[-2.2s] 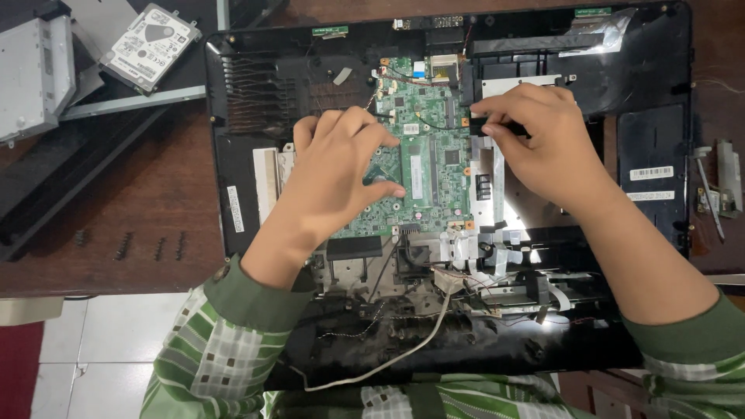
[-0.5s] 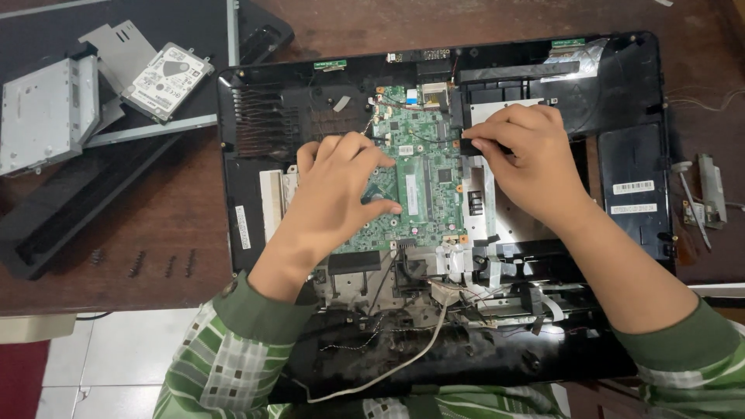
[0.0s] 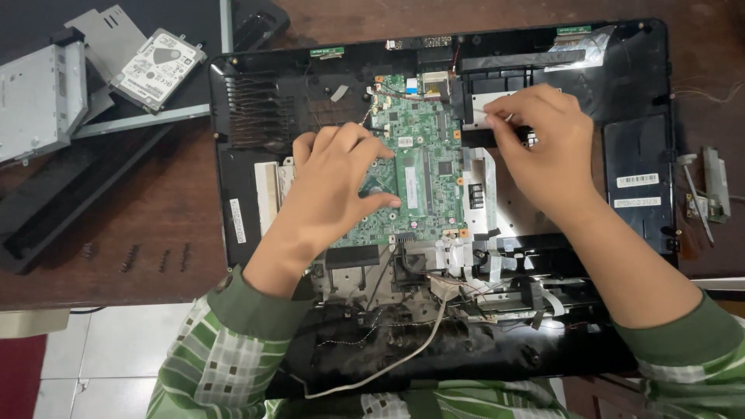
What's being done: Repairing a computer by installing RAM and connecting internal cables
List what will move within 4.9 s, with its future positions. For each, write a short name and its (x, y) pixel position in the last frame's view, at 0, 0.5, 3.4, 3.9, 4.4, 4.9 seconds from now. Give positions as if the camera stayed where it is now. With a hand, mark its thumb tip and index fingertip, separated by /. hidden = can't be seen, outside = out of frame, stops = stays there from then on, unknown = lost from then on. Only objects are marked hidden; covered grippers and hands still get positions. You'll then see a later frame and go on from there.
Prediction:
left hand: (392, 202)/(387, 161) (378, 172)/(378, 144) (370, 94)/(357, 113) (381, 92)/(354, 124) (366, 97)/(368, 115) (373, 106)/(372, 131)
right hand: (488, 118)/(485, 110) (476, 138)/(490, 142) unknown

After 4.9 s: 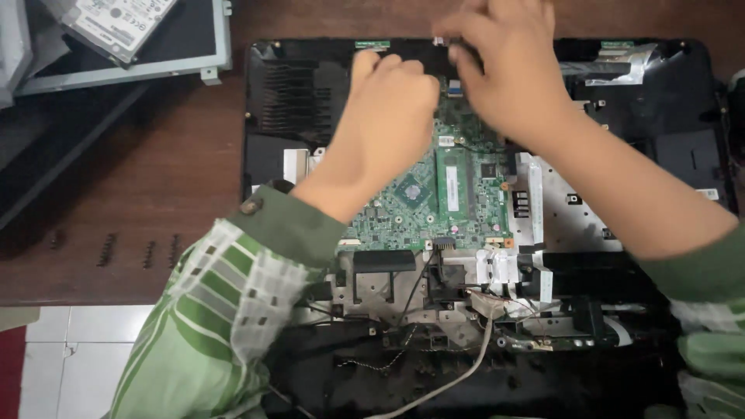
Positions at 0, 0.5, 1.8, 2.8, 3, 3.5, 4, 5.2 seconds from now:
thin black wire with white plug: (473, 148) (442, 126) (437, 121) (432, 123) (472, 143) stops
left hand: (414, 98)/(411, 125) (421, 108)/(420, 112) (410, 112)/(404, 117) (406, 105)/(391, 119) (401, 106)/(390, 121) (410, 111)/(405, 118) (441, 89)/(432, 86) (429, 96)/(439, 79)
right hand: (455, 52)/(439, 43) (437, 132)/(437, 116) (436, 124)/(433, 113) (429, 124)/(431, 124) (458, 93)/(449, 81) (477, 82)/(460, 71) (464, 81)/(460, 75) (470, 72)/(457, 73)

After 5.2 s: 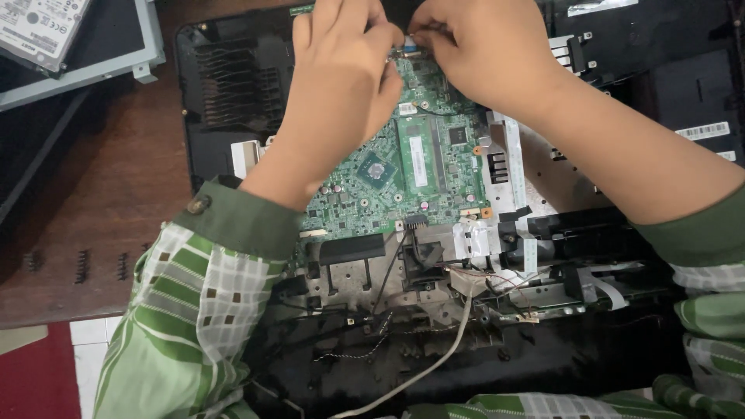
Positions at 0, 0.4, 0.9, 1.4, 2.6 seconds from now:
left hand: (383, 66)/(391, 45) (385, 70)/(397, 45) (386, 66)/(396, 45) (385, 59)/(395, 51) (375, 38)/(388, 38)

